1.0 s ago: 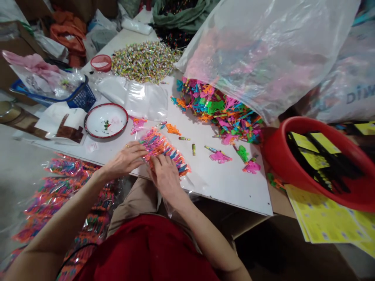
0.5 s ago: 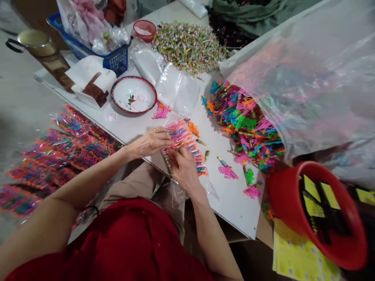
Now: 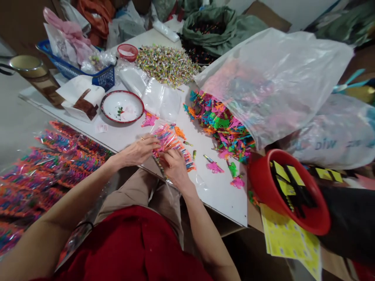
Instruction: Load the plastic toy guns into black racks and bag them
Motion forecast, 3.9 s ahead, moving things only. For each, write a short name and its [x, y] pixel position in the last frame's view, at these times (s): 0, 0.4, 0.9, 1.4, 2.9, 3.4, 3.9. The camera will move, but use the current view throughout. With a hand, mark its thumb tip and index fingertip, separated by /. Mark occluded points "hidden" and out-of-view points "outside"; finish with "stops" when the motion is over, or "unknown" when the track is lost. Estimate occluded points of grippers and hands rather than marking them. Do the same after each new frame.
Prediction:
clear bag of racked toy guns: [173, 146] [173, 146] [176, 152] [128, 176] hidden hidden hidden
large translucent sack of toy guns: [270, 86] [270, 86] [270, 86] [270, 86] [270, 86] [270, 86] [283, 84]
left hand: [154, 152]/[163, 148] [156, 156]/[158, 152] [173, 185]/[184, 168] [84, 100]/[90, 123] unknown
right hand: [159, 158]/[157, 156] [159, 158]/[154, 153] [201, 182]/[200, 172] [54, 116]/[86, 108] [142, 162]/[136, 151] [172, 148]/[171, 143] [242, 129]/[251, 128]

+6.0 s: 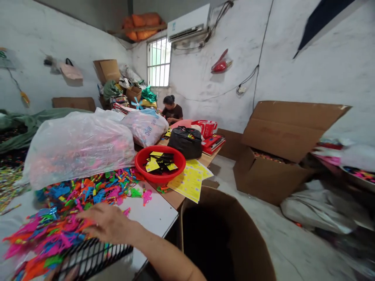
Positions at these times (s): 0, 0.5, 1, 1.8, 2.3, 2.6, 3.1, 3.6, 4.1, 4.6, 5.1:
black plastic rack: [91, 256] outside outside outside outside outside outside outside stops
right hand: [83, 233]/[76, 224] [103, 237]/[102, 230] [97, 241]/[90, 222] outside outside outside outside [76, 240]/[78, 233] outside outside outside

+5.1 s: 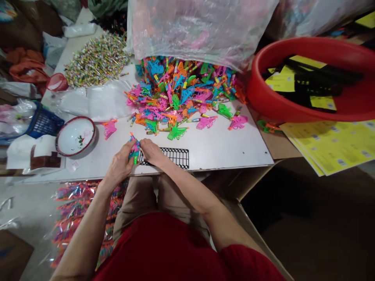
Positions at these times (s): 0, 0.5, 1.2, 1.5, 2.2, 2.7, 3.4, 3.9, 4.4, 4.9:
green and blue toy gun pair: [135, 157] [135, 160] [131, 158] [130, 155] [129, 150] hidden hidden hidden hidden hidden
pink and blue toy gun pair: [135, 145] [134, 149] [129, 148] [130, 146] [130, 146] [130, 144] [133, 144] [134, 146] [132, 147] [129, 150]
pink and orange toy gun pair: hidden [171, 98] [167, 114] [150, 158] [136, 159] [134, 155] [136, 153] [136, 153] [135, 158] [133, 154]
orange and green toy gun pair: hidden hidden hidden hidden hidden hidden hidden [183, 134] [158, 146] [143, 147]
left hand: [133, 158]/[137, 139] [132, 160]/[134, 144] [128, 158]/[130, 140] [128, 158]/[130, 140] [129, 153]/[131, 140] [134, 155]/[133, 140] [138, 156]/[138, 143] [140, 151]/[137, 135] [133, 155]/[138, 138] [132, 154]/[132, 133]
right hand: [141, 150]/[140, 147] [174, 111]/[170, 111] [170, 122]/[170, 117] [146, 161]/[148, 159] [141, 165]/[140, 163] [141, 163]/[140, 164] [165, 112]/[165, 112] [196, 131]/[196, 130] [160, 142]/[158, 140] [145, 151]/[141, 148]

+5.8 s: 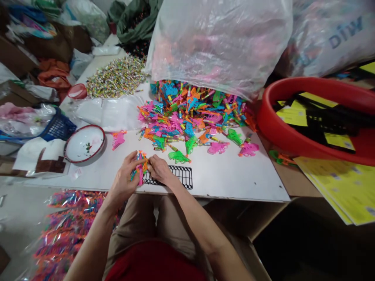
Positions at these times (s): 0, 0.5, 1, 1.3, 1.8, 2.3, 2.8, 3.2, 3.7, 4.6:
green toy gun: [178, 157] [178, 157] [178, 157] [178, 157] [176, 155] [175, 153] [149, 174] [146, 173] [148, 172] [146, 174]
right hand: [148, 165]/[148, 164] [147, 166]/[146, 164] [147, 164]/[146, 165] [154, 159]/[152, 158] [176, 168]/[171, 168] [168, 169]/[170, 167] [150, 182]/[149, 182] [152, 181]/[149, 181] [151, 183]/[148, 181] [187, 133]/[185, 131]

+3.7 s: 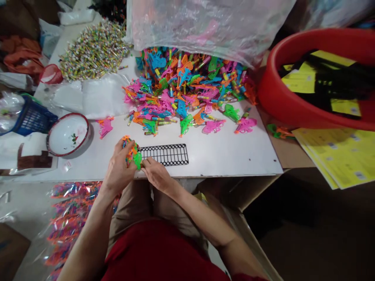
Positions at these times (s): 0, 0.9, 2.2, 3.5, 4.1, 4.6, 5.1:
green toy gun: [137, 159] [135, 162] [133, 162] hidden [123, 159] stops
blue toy gun: hidden [180, 103] [146, 149] [119, 149] [128, 151] stops
pink and blue toy gun pair: hidden hidden hidden hidden [155, 152] [133, 159] [133, 159]
left hand: [131, 161]/[132, 143] [129, 163]/[134, 145] [128, 164]/[134, 144] [124, 163]/[123, 139] [120, 161]/[123, 140] [121, 159]/[123, 141] [129, 155]/[125, 139]
right hand: [142, 170]/[140, 168] [176, 114]/[175, 112] [149, 155]/[144, 150] unknown

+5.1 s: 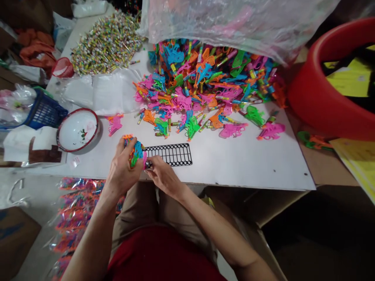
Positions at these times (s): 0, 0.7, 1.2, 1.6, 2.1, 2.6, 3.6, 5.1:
blue toy gun: [138, 150] [139, 150] [139, 150] [138, 150] [138, 151] [139, 150] [133, 157] [145, 157]
pink and blue toy gun pair: [144, 160] [144, 160] [145, 160] [145, 160] [143, 160] [144, 160] [137, 163] [149, 168]
orange and pink toy gun pair: hidden hidden hidden hidden hidden hidden [149, 115] [189, 147]
left hand: [142, 156]/[137, 138] [136, 153]/[136, 139] [134, 155]/[136, 139] [132, 155]/[134, 139] [132, 156]/[133, 140] [140, 154]/[135, 140] [131, 167]/[136, 143] [143, 168]/[146, 142]
right hand: [148, 169]/[144, 164] [148, 170]/[138, 161] [149, 169]/[144, 154] [149, 170]/[144, 155] [150, 171]/[139, 157] [149, 170]/[139, 158] [153, 112]/[150, 109] [169, 158]/[172, 154]

